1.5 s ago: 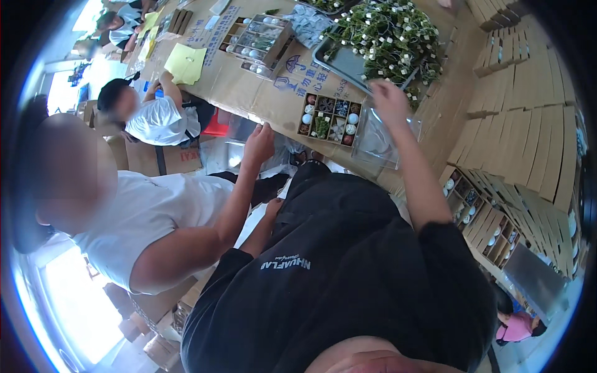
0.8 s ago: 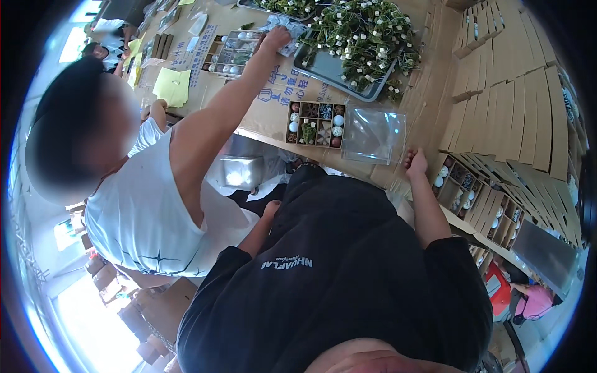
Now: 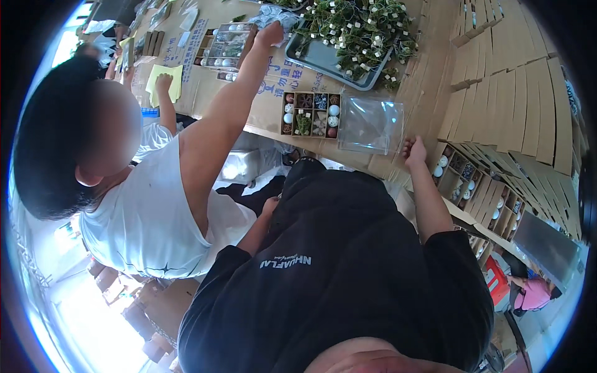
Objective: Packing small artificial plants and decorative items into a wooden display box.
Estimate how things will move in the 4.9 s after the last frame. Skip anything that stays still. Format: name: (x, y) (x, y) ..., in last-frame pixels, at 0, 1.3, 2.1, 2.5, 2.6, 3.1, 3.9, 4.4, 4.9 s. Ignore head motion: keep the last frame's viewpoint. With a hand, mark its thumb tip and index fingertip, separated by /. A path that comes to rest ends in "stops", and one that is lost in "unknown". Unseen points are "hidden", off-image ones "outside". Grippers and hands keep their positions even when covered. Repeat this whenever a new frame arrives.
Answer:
left hand: (283, 199)/(281, 201) (306, 152)/(305, 150) (312, 140)/(307, 140) (314, 144)/(312, 140) (313, 144)/(314, 138) (341, 151)/(346, 145) (355, 162)/(353, 155) (291, 205)/(290, 205) (289, 165)/(302, 161)

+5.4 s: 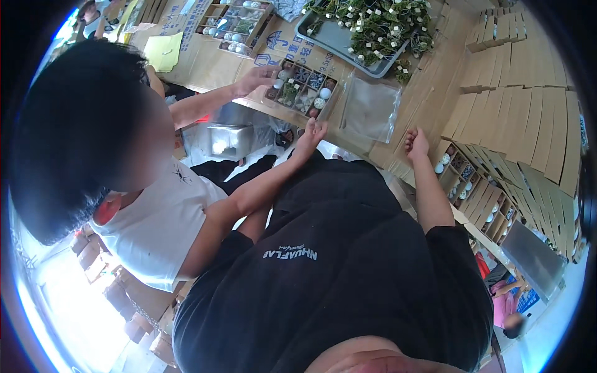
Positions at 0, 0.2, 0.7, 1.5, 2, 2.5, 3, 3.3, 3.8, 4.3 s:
left hand: (309, 129)/(317, 120) (311, 126)/(319, 117) (312, 116)/(318, 110) (316, 92)/(323, 87) (328, 88)/(335, 80) (329, 96)/(330, 85) (328, 98)/(326, 88) (328, 97)/(325, 88) (326, 96)/(322, 89) (332, 96)/(333, 89)

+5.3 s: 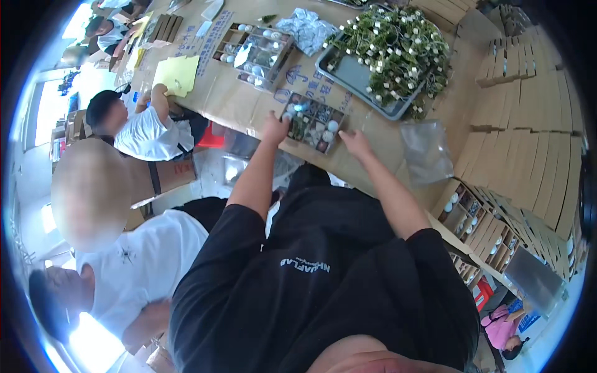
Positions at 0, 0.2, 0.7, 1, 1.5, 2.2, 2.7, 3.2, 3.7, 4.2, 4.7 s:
compartment box of ornaments: (312, 123) (306, 118) (254, 51) (247, 50) stops
stack of open ornament boxes: (498, 250) (498, 250) (498, 250) (498, 250) (490, 240) (494, 245) (493, 247) (488, 250) (436, 275) (323, 121) (321, 114)
left hand: (285, 120)/(273, 119) (292, 122)/(281, 127) (246, 63)/(253, 75) (234, 66)/(245, 76) (436, 216)/(431, 212) (498, 239)/(481, 234) (504, 229)/(489, 229) (505, 233)/(494, 237) (463, 247)/(449, 221) (296, 91)/(310, 105) (290, 57)/(290, 59)
right hand: (345, 133)/(355, 133) (323, 125)/(332, 134) (302, 85)/(312, 84) (447, 219)/(444, 220) (491, 271)/(485, 267) (477, 260)/(473, 251) (484, 258)/(475, 248) (458, 245)/(464, 244) (362, 302)/(366, 297) (333, 142)/(335, 140) (385, 91)/(389, 92)

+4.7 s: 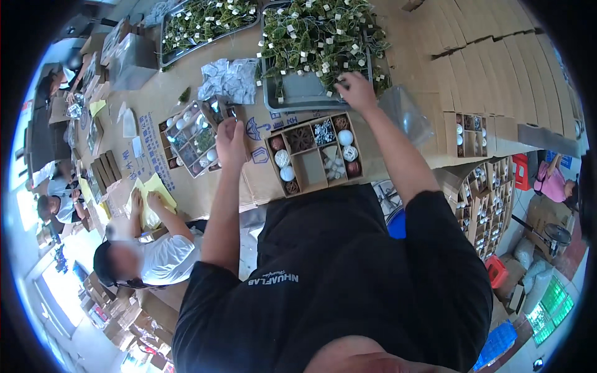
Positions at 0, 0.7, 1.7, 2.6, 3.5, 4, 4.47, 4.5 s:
miniature green tree: hidden (273, 84) (264, 97) (266, 136) (250, 162) (263, 161) (276, 161) (279, 162)
miniature green tree: (336, 82) (333, 82) (276, 97) (268, 133) (254, 147) (285, 147) (301, 139) (304, 137)
left hand: (237, 122)/(238, 122) (271, 79)/(266, 79) (265, 96)/(252, 90) (271, 143)/(259, 131) (243, 125)/(260, 118) (256, 145)/(261, 128) (271, 149)/(275, 124) (275, 151)/(281, 125)
right hand: (339, 83)/(343, 81) (335, 77)/(338, 75) (283, 102)/(277, 92) (290, 104)/(293, 89) (261, 112)/(254, 97) (311, 130)/(312, 128) (320, 114)/(311, 122) (324, 106)/(312, 113)

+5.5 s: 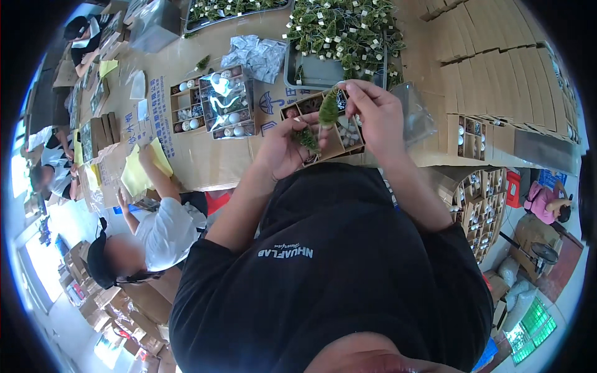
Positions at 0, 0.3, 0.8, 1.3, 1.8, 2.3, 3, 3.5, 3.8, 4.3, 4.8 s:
miniature green tree: (306, 139) (308, 137) (305, 135) (308, 139) (317, 133) (310, 135) (328, 139) (324, 142) stops
miniature green tree: (328, 110) (315, 119) (314, 129) (315, 131) (322, 138) (318, 146) (331, 135) stops
miniature green tree: hidden hidden hidden hidden (281, 143) (281, 143) (281, 143) (281, 143) (281, 143) (246, 143) (300, 117)
miniature green tree: (299, 74) (299, 74) (299, 74) (299, 74) (299, 74) (299, 74) (299, 74) (299, 74) (299, 74) (312, 58) (312, 114)
left hand: (299, 127)/(320, 115) (307, 126)/(322, 110) (302, 113)/(318, 106) (308, 113)/(335, 115) (335, 133)/(329, 107) (321, 132)/(316, 117) (339, 149)/(333, 120) (331, 158)/(331, 136) (279, 149)/(273, 137) (257, 137)/(253, 132) (315, 115)/(322, 110)
right hand: (349, 89)/(339, 88) (334, 122)/(332, 115) (324, 145)/(323, 138) (317, 146)/(317, 120) (323, 120)/(321, 119) (330, 160)/(328, 146) (334, 124)/(330, 123) (321, 114)/(322, 116) (308, 72)/(302, 67) (327, 69)/(326, 76) (325, 135)/(333, 133)

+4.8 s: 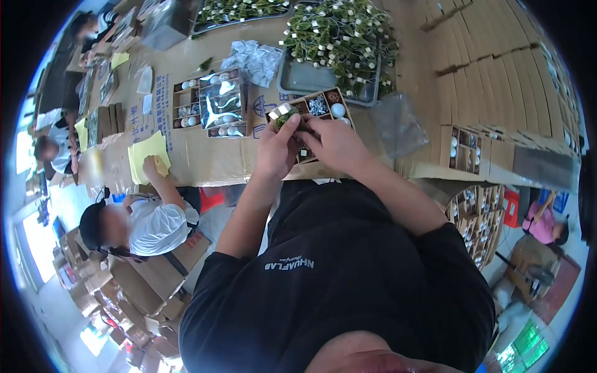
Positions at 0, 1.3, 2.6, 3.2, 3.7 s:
miniature green tree: (280, 119) (301, 143) hidden (302, 141) (302, 141)
miniature green tree: (289, 117) (309, 142) hidden (312, 138) (312, 138)
small white sachet: hidden hidden hidden (283, 63) (326, 141)
left hand: (293, 117)/(302, 113) (306, 154)/(301, 141) (321, 172)/(303, 139) (266, 155)/(248, 127) (309, 165)/(318, 138)
right hand: (301, 137)/(311, 136) (308, 147)/(312, 137) (310, 134)/(306, 131) (281, 60)/(283, 60) (325, 136)/(327, 135)

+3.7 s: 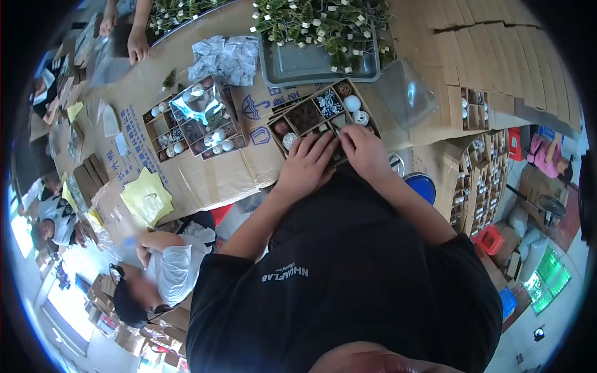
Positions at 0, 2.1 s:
small white sachet: (340, 134) (318, 143)
left hand: (331, 169)/(336, 140) (398, 130)/(392, 111)
right hand: (344, 136)/(346, 133) (397, 112)/(397, 112)

